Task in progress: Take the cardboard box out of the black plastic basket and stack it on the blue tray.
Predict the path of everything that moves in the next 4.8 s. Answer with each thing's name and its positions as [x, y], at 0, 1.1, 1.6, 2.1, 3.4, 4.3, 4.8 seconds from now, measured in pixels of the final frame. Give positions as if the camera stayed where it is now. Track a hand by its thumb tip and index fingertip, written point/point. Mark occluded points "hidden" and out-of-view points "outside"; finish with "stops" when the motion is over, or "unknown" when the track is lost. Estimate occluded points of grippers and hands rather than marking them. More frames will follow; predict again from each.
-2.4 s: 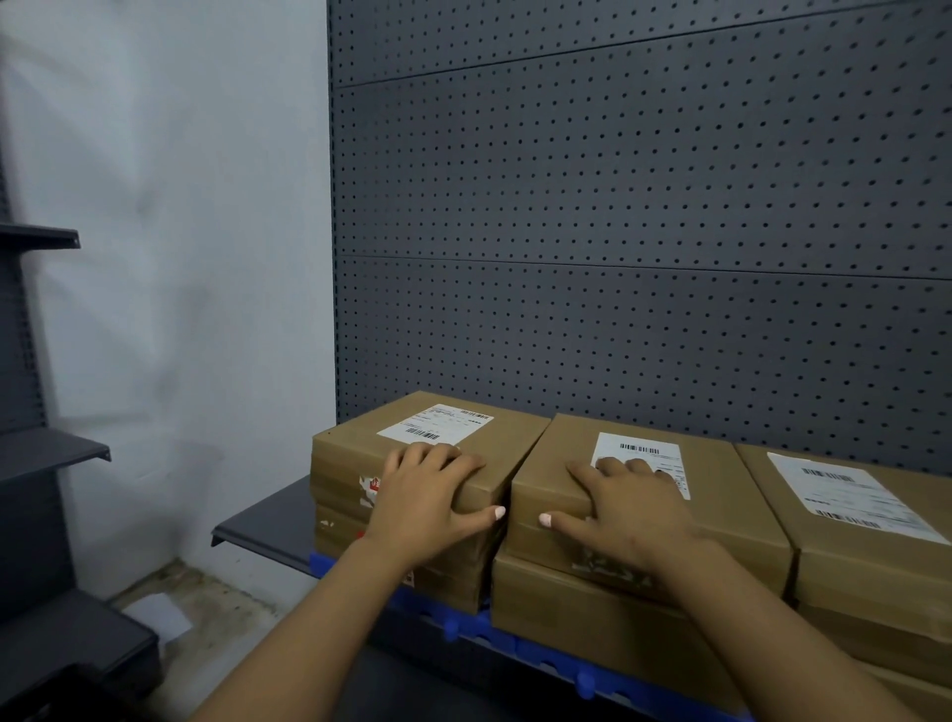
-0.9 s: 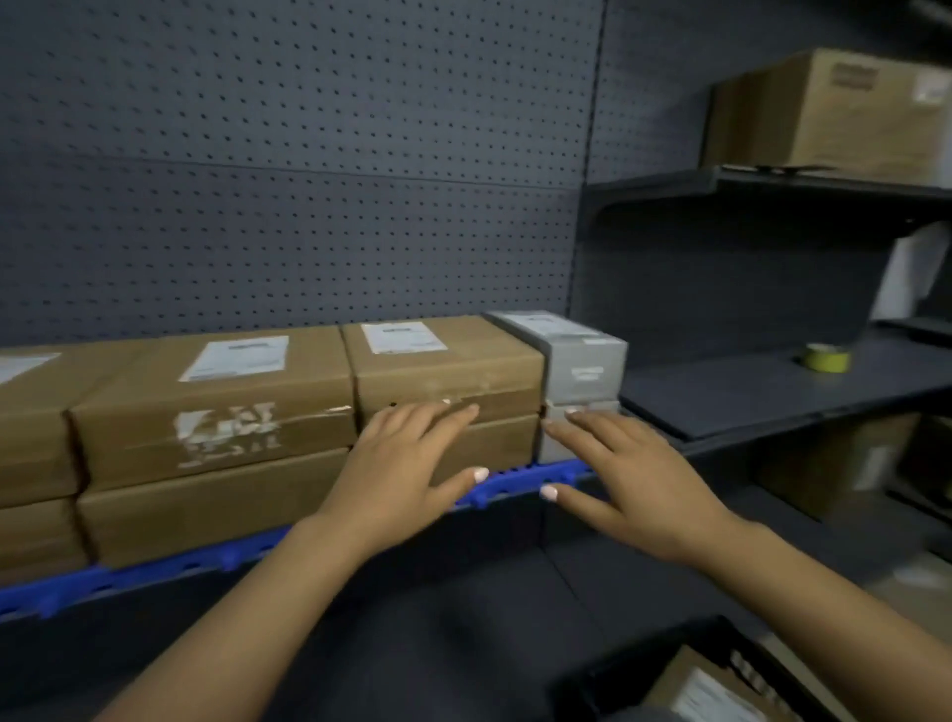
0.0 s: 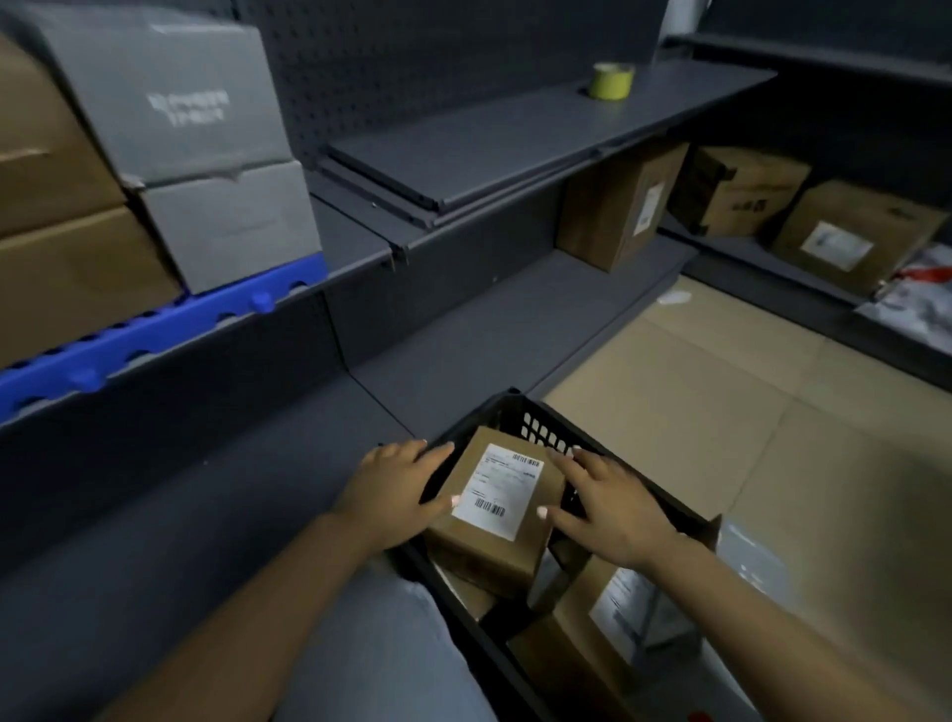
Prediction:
brown cardboard box with white label: [498, 506] [505, 496] [520, 458] [323, 128] outside stops
gray box with red sticker: [721, 610] [721, 610] [721, 610] hidden hidden [708, 634] [673, 533]
left hand: [463, 492]/[450, 433] [474, 539]/[468, 478] [481, 494]/[473, 421] [159, 291]/outside outside [652, 648]/[653, 550] [644, 662]/[617, 533]
right hand: [541, 504]/[549, 441] [514, 574]/[532, 498] [546, 520]/[564, 436] [412, 316]/outside [269, 254]/[247, 4] [693, 715]/[705, 598] [676, 650]/[690, 560]

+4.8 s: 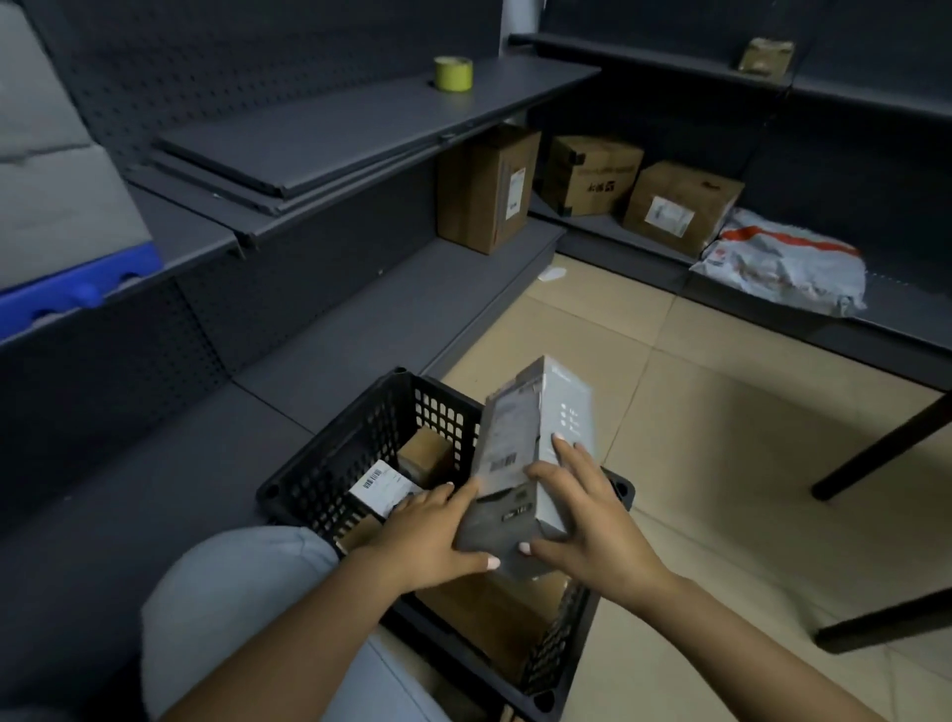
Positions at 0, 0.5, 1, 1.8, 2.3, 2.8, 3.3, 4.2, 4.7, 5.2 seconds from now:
gray box with red sticker: [531, 459] [330, 245] outside outside outside outside outside outside outside outside
left hand: [501, 559]/[478, 464] [305, 351]/[248, 202] outside outside outside outside outside outside outside outside
right hand: [519, 538]/[524, 466] [332, 317]/[344, 179] outside outside outside outside outside outside outside outside

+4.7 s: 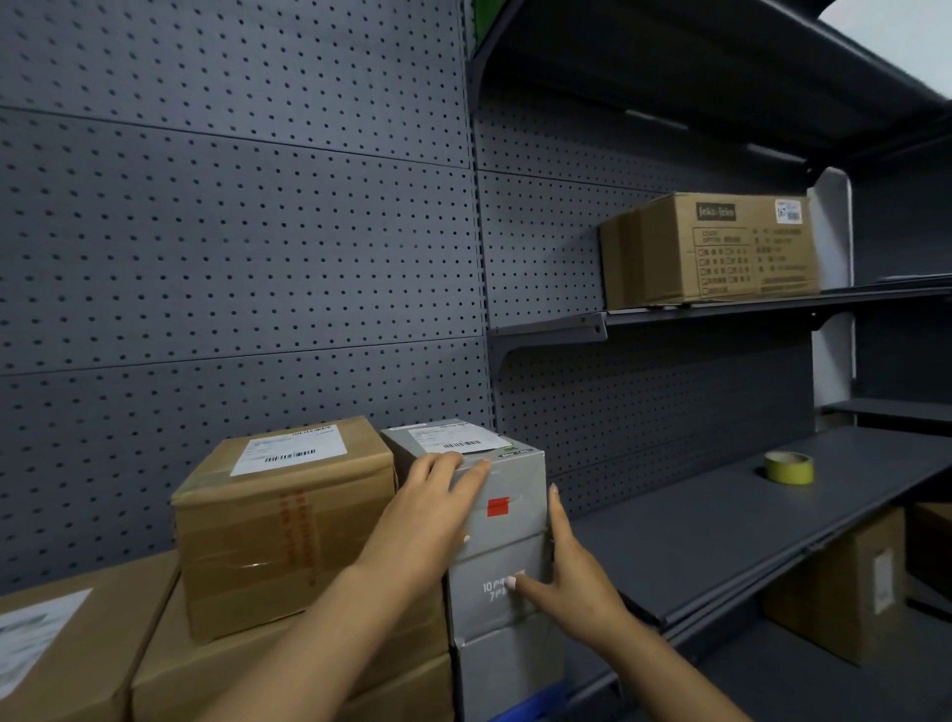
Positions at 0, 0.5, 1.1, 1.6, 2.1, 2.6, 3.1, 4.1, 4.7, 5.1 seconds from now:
brown cardboard box with white label: [286, 518] [286, 518] [320, 511] [331, 509] stops
gray box with red sticker: [479, 484] [479, 479] [460, 488] [472, 481] [477, 483] [478, 478] [489, 486] stops
left hand: [471, 519]/[487, 440] [479, 516]/[495, 432] [327, 514]/[300, 422] [325, 505]/[315, 442] [348, 496]/[333, 433] [344, 500]/[336, 437] [398, 520]/[389, 421] outside outside outside
right hand: [503, 575]/[556, 476] [505, 566]/[557, 470] [429, 522]/[446, 429] [430, 538]/[434, 447] [432, 539]/[435, 447] [433, 541]/[436, 452] [460, 536]/[459, 425] outside unknown

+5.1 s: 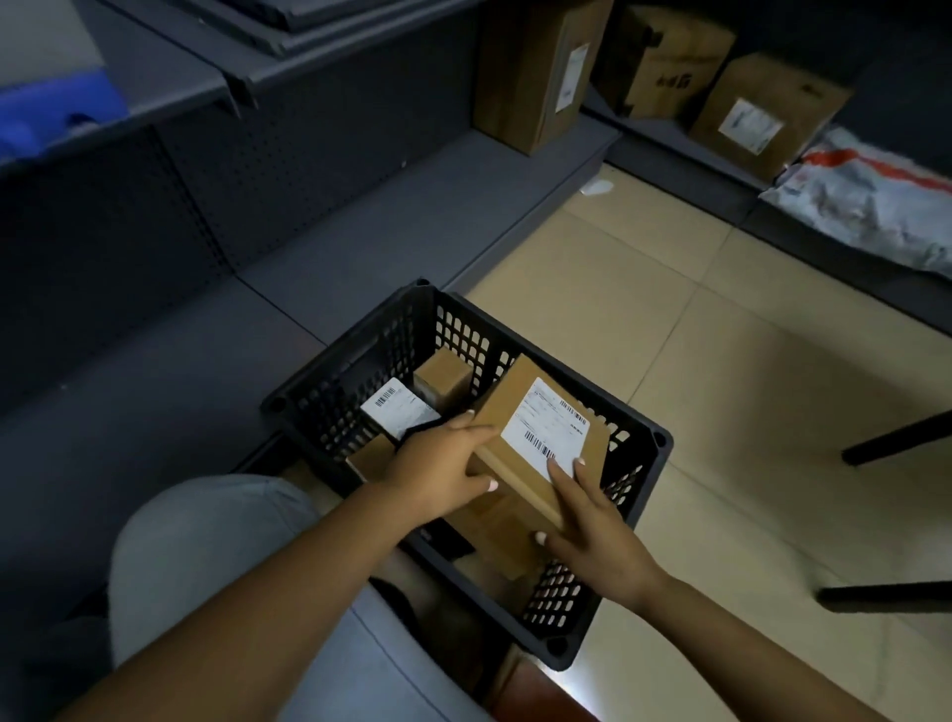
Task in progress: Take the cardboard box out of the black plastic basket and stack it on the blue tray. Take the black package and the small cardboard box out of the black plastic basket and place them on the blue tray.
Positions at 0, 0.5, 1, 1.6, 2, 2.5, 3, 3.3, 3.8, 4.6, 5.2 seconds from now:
brown cardboard box with white label: [533, 454] [440, 232] hidden hidden hidden hidden hidden hidden hidden hidden hidden
left hand: [497, 476]/[498, 414] [354, 340]/[330, 192] unknown
right hand: [535, 531]/[552, 453] [493, 380]/[490, 248] unknown

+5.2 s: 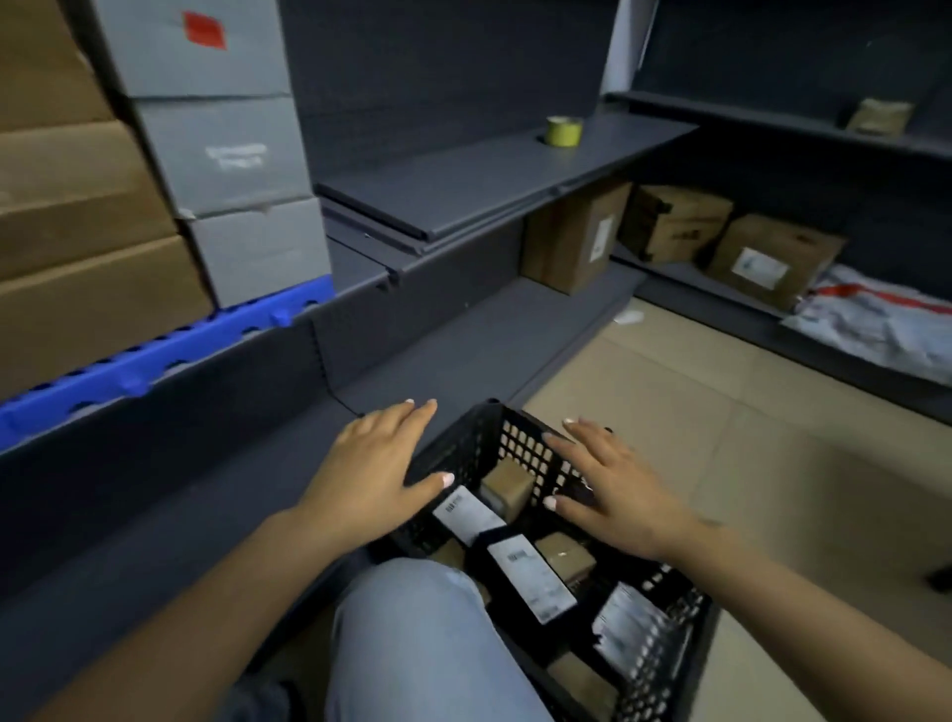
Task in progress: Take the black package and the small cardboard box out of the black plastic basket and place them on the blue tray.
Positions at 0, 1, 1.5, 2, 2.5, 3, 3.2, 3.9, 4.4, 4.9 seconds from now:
black package with white label: [528, 581] [528, 575] [524, 565] [533, 503] [207, 401] hidden hidden hidden hidden hidden
left hand: [456, 473]/[435, 391] [523, 546]/[506, 495] [511, 544]/[497, 495] [503, 536]/[493, 444] [183, 482]/[40, 252] unknown
right hand: [551, 497]/[546, 432] [547, 624]/[565, 567] [536, 634]/[558, 562] [569, 572]/[569, 477] [399, 506]/[318, 312] unknown

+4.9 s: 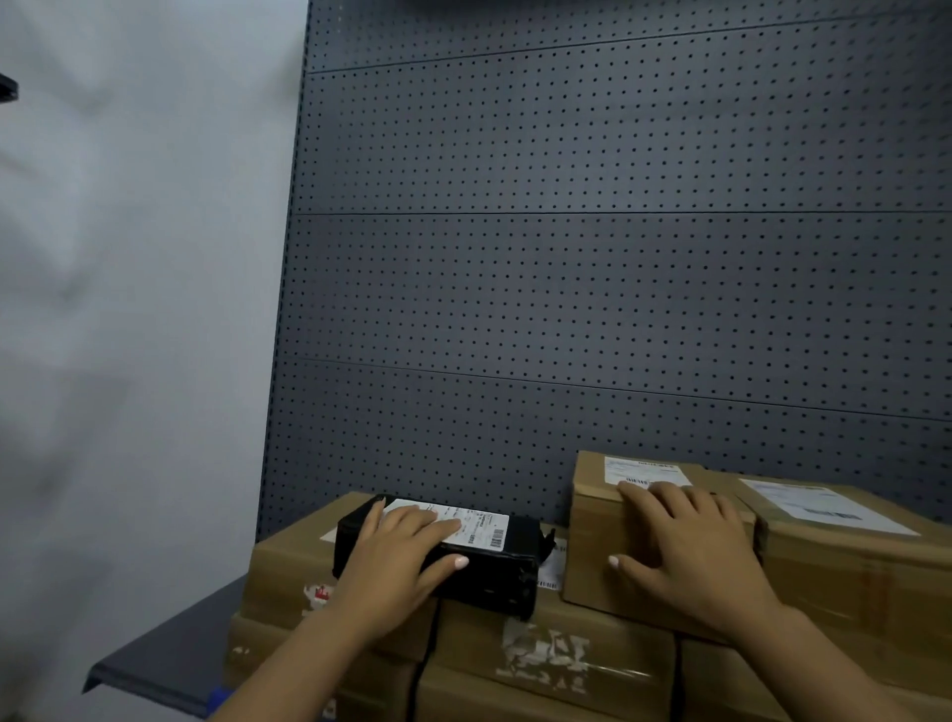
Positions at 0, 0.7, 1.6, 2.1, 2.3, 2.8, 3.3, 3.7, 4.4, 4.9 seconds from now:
black package with white label: [443, 548] [469, 525] [492, 520] hidden hidden hidden hidden hidden hidden hidden
left hand: [466, 554]/[461, 523] [527, 552]/[519, 505] [580, 617]/[574, 541] outside unknown
right hand: [611, 561]/[630, 509] [614, 543]/[621, 468] [677, 553]/[683, 474] outside unknown

